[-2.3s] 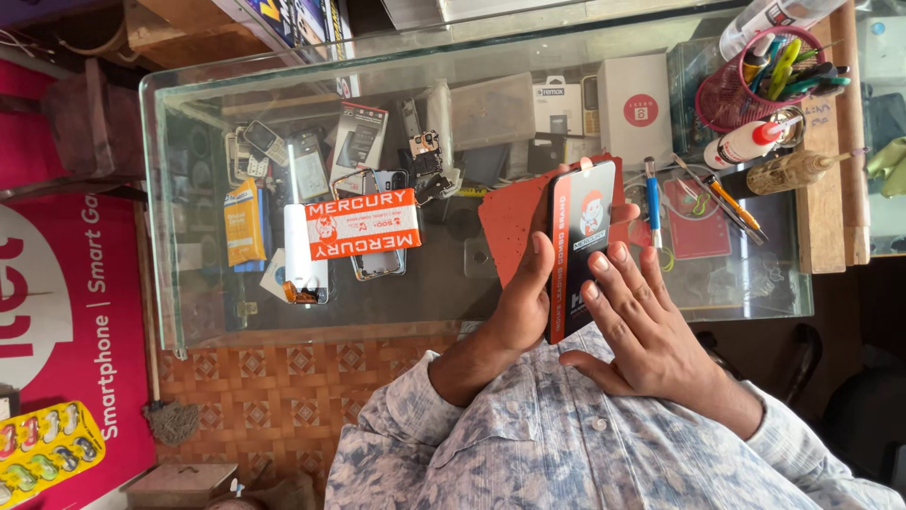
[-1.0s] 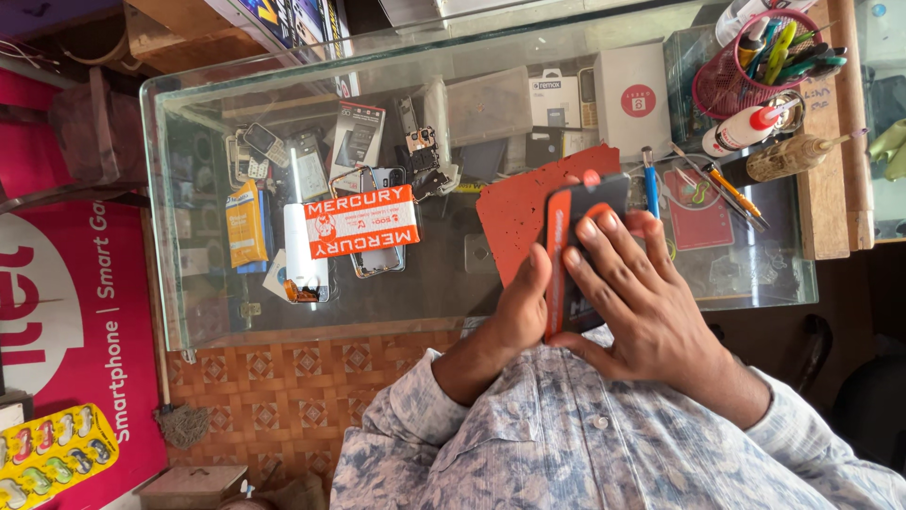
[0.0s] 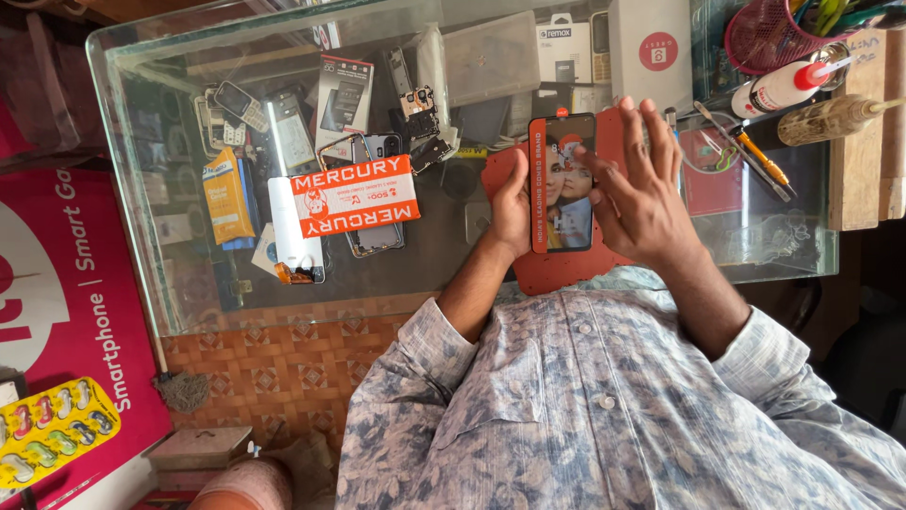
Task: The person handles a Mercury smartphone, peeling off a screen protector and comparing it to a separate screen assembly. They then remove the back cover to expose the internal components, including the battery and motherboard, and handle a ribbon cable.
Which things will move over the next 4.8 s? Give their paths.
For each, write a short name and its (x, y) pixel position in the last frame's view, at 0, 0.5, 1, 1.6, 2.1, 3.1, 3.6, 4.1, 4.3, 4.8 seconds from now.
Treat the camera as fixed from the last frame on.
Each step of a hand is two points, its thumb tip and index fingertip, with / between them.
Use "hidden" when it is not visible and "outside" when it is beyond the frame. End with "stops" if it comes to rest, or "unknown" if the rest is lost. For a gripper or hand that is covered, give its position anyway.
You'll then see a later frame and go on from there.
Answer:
left hand: (514, 155)/(566, 154) (516, 150)/(579, 149) (513, 149)/(582, 149) (509, 151)/(554, 147) (515, 153)/(579, 156) (539, 164)/(594, 188) (538, 163)/(593, 185) (535, 164)/(590, 179) stops
right hand: (594, 192)/(577, 156) (594, 210)/(578, 186) (598, 223)/(592, 189) (578, 235)/(590, 174) (584, 217)/(598, 158) (592, 143)/(592, 140) (585, 143)/(587, 136) (582, 142)/(585, 140) (581, 140)/(585, 142) (578, 145)/(580, 150)

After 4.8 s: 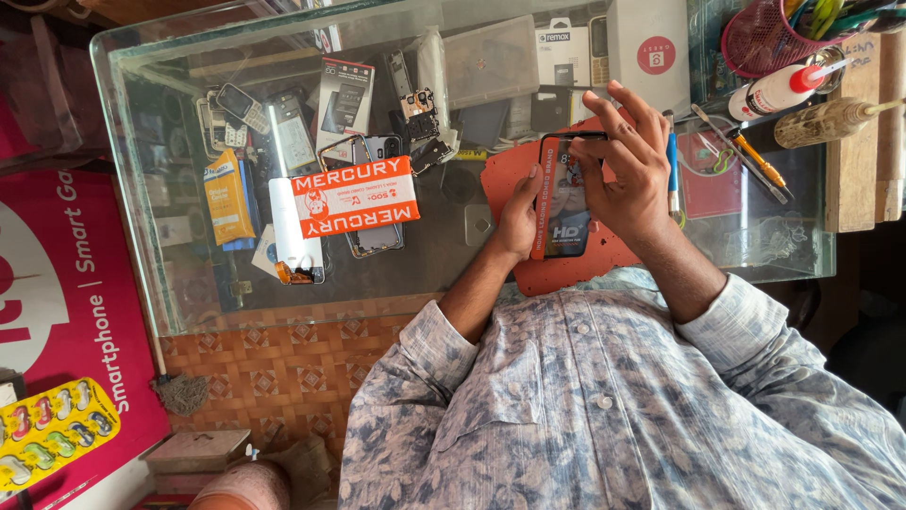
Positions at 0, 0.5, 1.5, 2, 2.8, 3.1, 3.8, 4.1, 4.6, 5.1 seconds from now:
smartphone body with exposed motherboard: (565, 195) (559, 189) (548, 180) (553, 185) (547, 182) (547, 180) (547, 181) (547, 180) (551, 181) (555, 182)
display panel with orange printed film: (565, 195) (559, 189) (548, 180) (553, 185) (546, 184) (547, 183) (546, 181) (546, 180) (550, 181) (553, 182)
left hand: (531, 165)/(584, 179) (519, 163)/(563, 161) (518, 152)/(575, 149) (533, 165)/(581, 160) (499, 163)/(523, 148) (500, 153)/(572, 157) (498, 152)/(577, 148) (498, 151)/(576, 147) (499, 151)/(578, 151) (510, 155)/(578, 152)
right hand: (578, 145)/(579, 150) (570, 196)/(571, 196) (572, 234)/(566, 188) (587, 209)/(603, 182) (590, 279)/(581, 270) (595, 276)/(581, 268) (593, 268)/(589, 258) (594, 265)/(591, 247) (576, 224)/(583, 165) (583, 205)/(583, 181)

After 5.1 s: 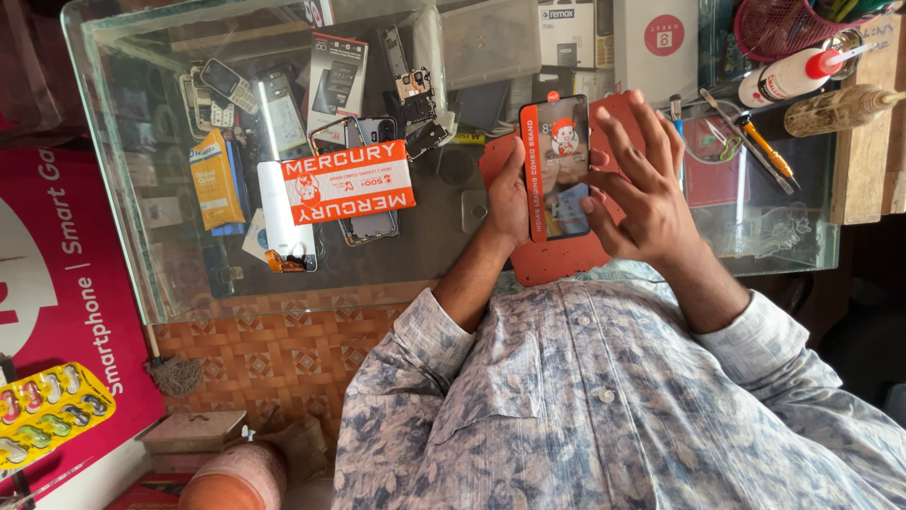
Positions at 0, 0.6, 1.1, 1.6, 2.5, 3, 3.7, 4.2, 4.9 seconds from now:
smartphone body with exposed motherboard: (558, 167) (554, 155) (537, 149) (530, 146) (532, 148) (530, 146) (534, 150) (542, 157) (556, 165)
display panel with orange printed film: (556, 167) (552, 155) (535, 149) (527, 146) (529, 148) (527, 146) (532, 150) (539, 157) (555, 165)
left hand: (511, 139)/(582, 136) (498, 130)/(580, 118) (477, 133)/(550, 107) (465, 140)/(531, 108) (467, 139)/(533, 107) (467, 139)/(532, 106) (472, 140)/(539, 111) (490, 143)/(561, 127) (513, 146)/(569, 139)
right hand: (587, 193)/(587, 167) (584, 207)/(568, 183) (569, 217)/(554, 188) (579, 221)/(570, 206) (581, 225)/(576, 201) (584, 229)/(573, 197) (573, 228)/(565, 188) (566, 206)/(557, 167) (576, 170)/(557, 131)

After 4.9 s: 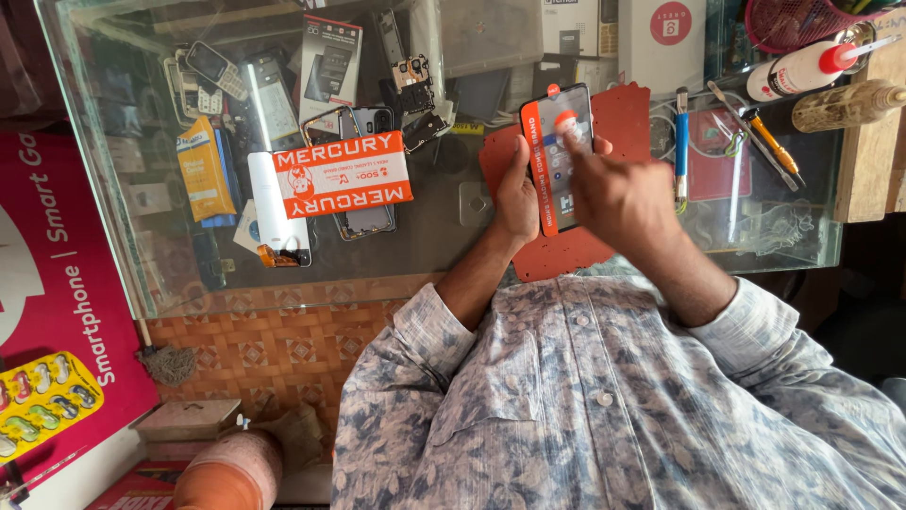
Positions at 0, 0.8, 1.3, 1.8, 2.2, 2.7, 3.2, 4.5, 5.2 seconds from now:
smartphone body with exposed motherboard: (561, 159) (571, 161) (553, 157) (536, 151) (536, 146) (536, 146) (535, 147) (539, 149) (553, 158)
display panel with orange printed film: (559, 159) (568, 151) (550, 157) (533, 151) (533, 146) (534, 146) (533, 147) (536, 149) (552, 155)
left hand: (517, 138)/(575, 133) (526, 143)/(572, 128) (503, 134)/(572, 121) (471, 138)/(544, 108) (470, 139)/(541, 106) (472, 139)/(542, 106) (471, 140)/(541, 107) (477, 140)/(548, 112) (507, 158)/(553, 145)
right hand: (582, 165)/(564, 124) (572, 161)/(559, 109) (575, 185)/(562, 137) (591, 234)/(578, 195) (587, 241)/(568, 203) (589, 246)/(566, 206) (587, 237)/(581, 195) (582, 233)/(567, 197) (572, 204)/(559, 161)

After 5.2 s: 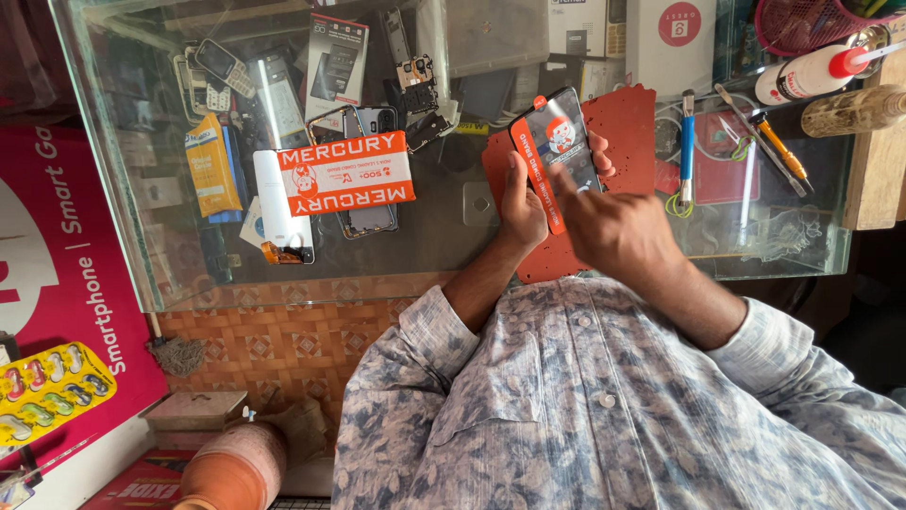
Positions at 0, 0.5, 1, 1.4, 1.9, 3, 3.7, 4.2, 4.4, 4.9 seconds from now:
smartphone body with exposed motherboard: (558, 159) (564, 156) (566, 159) (567, 160) (566, 160) (566, 182) (570, 184) (571, 189) (570, 188) (550, 171)
left hand: (511, 158)/(557, 146) (516, 150)/(560, 140) (524, 149)/(562, 130) (525, 150)/(562, 140) (514, 143)/(563, 134) (522, 150)/(595, 144) (536, 156)/(599, 159) (540, 162)/(601, 175) (537, 160)/(600, 170) (503, 150)/(559, 116)
right hand: (576, 205)/(563, 162) (580, 166)/(558, 125) (577, 153)/(569, 102) (574, 151)/(564, 101) (640, 135)/(638, 102) (599, 159)/(617, 130) (593, 160)/(616, 115) (600, 163)/(618, 113) (601, 160)/(612, 118) (583, 186)/(602, 168)

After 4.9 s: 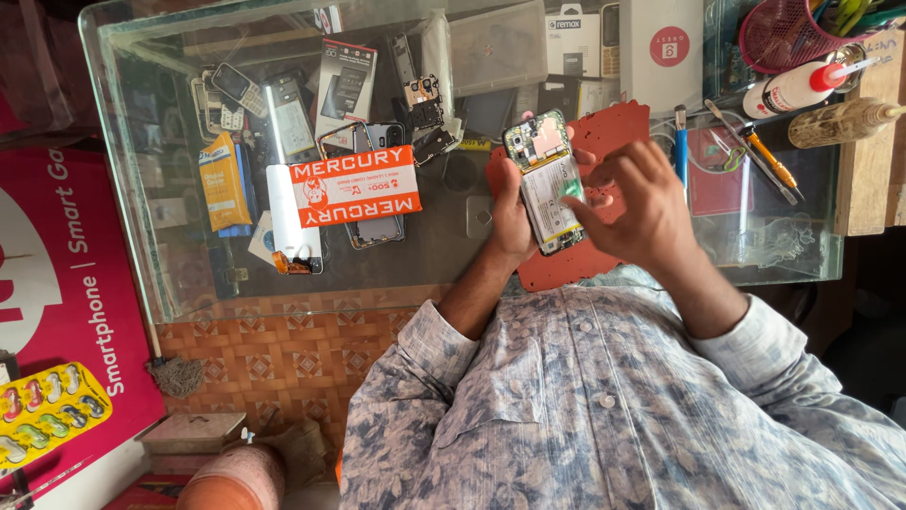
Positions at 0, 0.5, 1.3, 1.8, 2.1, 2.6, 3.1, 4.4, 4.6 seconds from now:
smartphone body with exposed motherboard: (546, 181) (543, 181) (556, 186) (561, 190) (564, 195) (564, 192) (550, 183) (644, 48) (647, 25)
white phone battery with yellow edges: (553, 200) (574, 185) (670, 41) stops
left hand: (501, 162)/(555, 130) (500, 157)/(525, 115) (515, 161)/(569, 142) (524, 164)/(576, 175) (533, 167)/(586, 173) (527, 159)/(579, 175) (510, 155)/(553, 133) (533, 173)/(529, 131) (523, 178)/(521, 133)
right hand: (578, 195)/(595, 177) (608, 179)/(622, 176) (627, 121)/(642, 93) (556, 170)/(573, 138) (569, 169)/(571, 123) (576, 166)/(561, 145) (568, 195)/(572, 185) (636, 112)/(688, 46) (636, 76)/(680, 14)

